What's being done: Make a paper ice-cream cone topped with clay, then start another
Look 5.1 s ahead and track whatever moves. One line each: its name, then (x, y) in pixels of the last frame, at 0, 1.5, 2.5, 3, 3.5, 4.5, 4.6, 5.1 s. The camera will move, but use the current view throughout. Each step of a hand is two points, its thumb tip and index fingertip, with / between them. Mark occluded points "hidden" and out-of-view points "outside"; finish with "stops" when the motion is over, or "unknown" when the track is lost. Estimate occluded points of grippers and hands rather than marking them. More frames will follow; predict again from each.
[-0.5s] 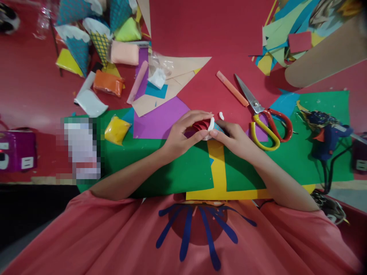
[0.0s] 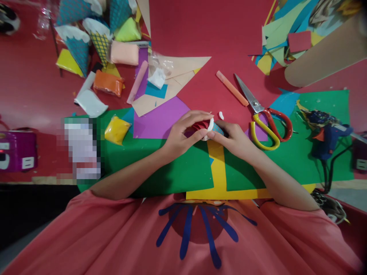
blue paper ice-cream cone with red top: (210, 127) (208, 130) (209, 132) stops
left hand: (208, 132)/(214, 117) (206, 128)/(212, 117) (207, 130)/(214, 121) (207, 130)/(213, 120) (208, 132)/(214, 122) stops

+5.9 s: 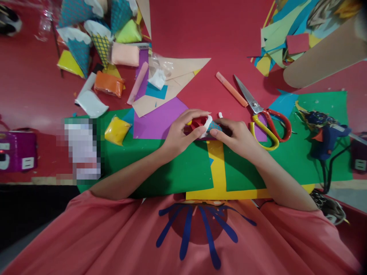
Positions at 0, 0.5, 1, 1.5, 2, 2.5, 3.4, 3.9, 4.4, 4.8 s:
blue paper ice-cream cone with red top: (207, 126) (210, 128) (209, 128) (209, 128) (205, 118) (197, 124) stops
left hand: (207, 127)/(209, 115) (209, 131)/(213, 120) (209, 130)/(213, 120) (207, 127)/(211, 118) (195, 114)/(196, 99) (192, 108)/(202, 109) (199, 118)/(206, 120) (197, 120)/(205, 119) (197, 120)/(204, 118) (196, 118)/(205, 115)
right hand: (207, 130)/(211, 130) (203, 132)/(222, 136) (206, 132)/(219, 135) (208, 132)/(219, 135) (209, 127)/(209, 120) (206, 137)/(211, 116) (211, 138)/(196, 126) (210, 138)/(197, 124) (211, 139)/(199, 126) (212, 137)/(201, 126)

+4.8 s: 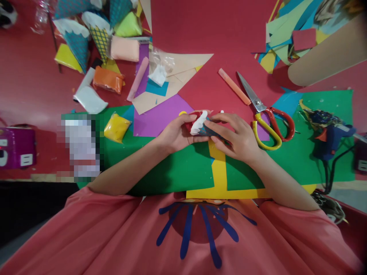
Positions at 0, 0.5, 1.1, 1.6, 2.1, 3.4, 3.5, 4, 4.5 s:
blue paper ice-cream cone with red top: (200, 124) (202, 120) (202, 122) (202, 122) (201, 122) (209, 120) (209, 120) (211, 124) (212, 123)
left hand: (197, 116)/(206, 113) (200, 114)/(206, 104) (201, 113)/(202, 110) (204, 114)/(202, 111) (202, 112)/(201, 109) (205, 119)/(201, 103) (203, 118)/(197, 106) (207, 129)/(202, 114) (206, 128)/(202, 114)
right hand: (214, 136)/(202, 124) (213, 132)/(206, 121) (215, 133)/(198, 120) (214, 133)/(198, 124) (213, 134)/(204, 126) (208, 130)/(210, 117) (209, 129)/(211, 117) (208, 127)/(214, 127) (209, 125)/(214, 126)

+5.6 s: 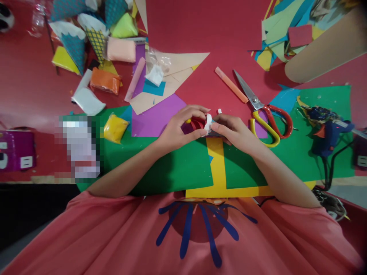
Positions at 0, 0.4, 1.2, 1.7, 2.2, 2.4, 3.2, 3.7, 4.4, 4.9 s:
blue paper ice-cream cone with red top: (208, 125) (208, 124) (207, 124) (207, 123) (207, 117) (206, 118) (207, 123) (207, 123) (206, 122) (206, 125)
left hand: (209, 133)/(206, 123) (206, 132)/(206, 125) (206, 130)/(204, 129) (204, 128)/(203, 130) (199, 121)/(198, 118) (199, 122)/(197, 118) (205, 127)/(204, 128) (205, 126)/(202, 128) (202, 124)/(198, 122) (203, 128)/(202, 127)
right hand: (206, 124)/(209, 130) (202, 131)/(208, 124) (201, 127)/(210, 126) (205, 126)/(208, 124) (208, 124)/(209, 117) (208, 126)/(209, 117) (202, 127)/(211, 124) (203, 128)/(210, 123) (207, 130)/(207, 124) (201, 133)/(207, 127)

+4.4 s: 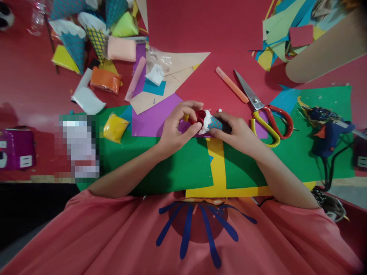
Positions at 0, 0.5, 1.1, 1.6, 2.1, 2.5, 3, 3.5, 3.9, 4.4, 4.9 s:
left hand: (202, 124)/(198, 122) (203, 128)/(202, 127) (204, 129)/(203, 130) (206, 130)/(203, 128) (205, 127)/(202, 127) (202, 119)/(200, 119) (200, 119)/(199, 118) (200, 116)/(193, 114) (194, 116)/(197, 113) (198, 117)/(198, 117) (199, 117)/(198, 116)
right hand: (207, 130)/(207, 124) (202, 133)/(207, 127) (202, 133)/(207, 128) (203, 131)/(207, 126) (206, 129)/(209, 129) (210, 126)/(204, 119) (208, 126)/(204, 120) (206, 125)/(208, 104) (208, 127)/(206, 101) (202, 131)/(202, 107) (200, 135)/(202, 106)

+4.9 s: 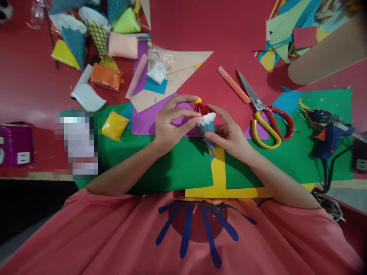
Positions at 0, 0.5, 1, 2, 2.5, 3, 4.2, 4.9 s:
blue paper ice-cream cone with red top: (206, 123) (205, 123) (207, 123) (207, 123) (206, 123) (208, 128) (202, 138) (216, 113)
left hand: (201, 117)/(200, 115) (202, 118)/(201, 119) (202, 120)/(201, 118) (202, 124)/(204, 114) (200, 122)/(201, 117) (208, 128)/(199, 129) (205, 117)/(207, 127) (212, 126)/(214, 119)
right hand: (202, 134)/(203, 106) (201, 136)/(203, 109) (201, 137)/(206, 107) (204, 140)/(206, 112) (207, 133)/(211, 117) (209, 127)/(215, 128) (212, 136)/(215, 138) (226, 111)/(225, 121)

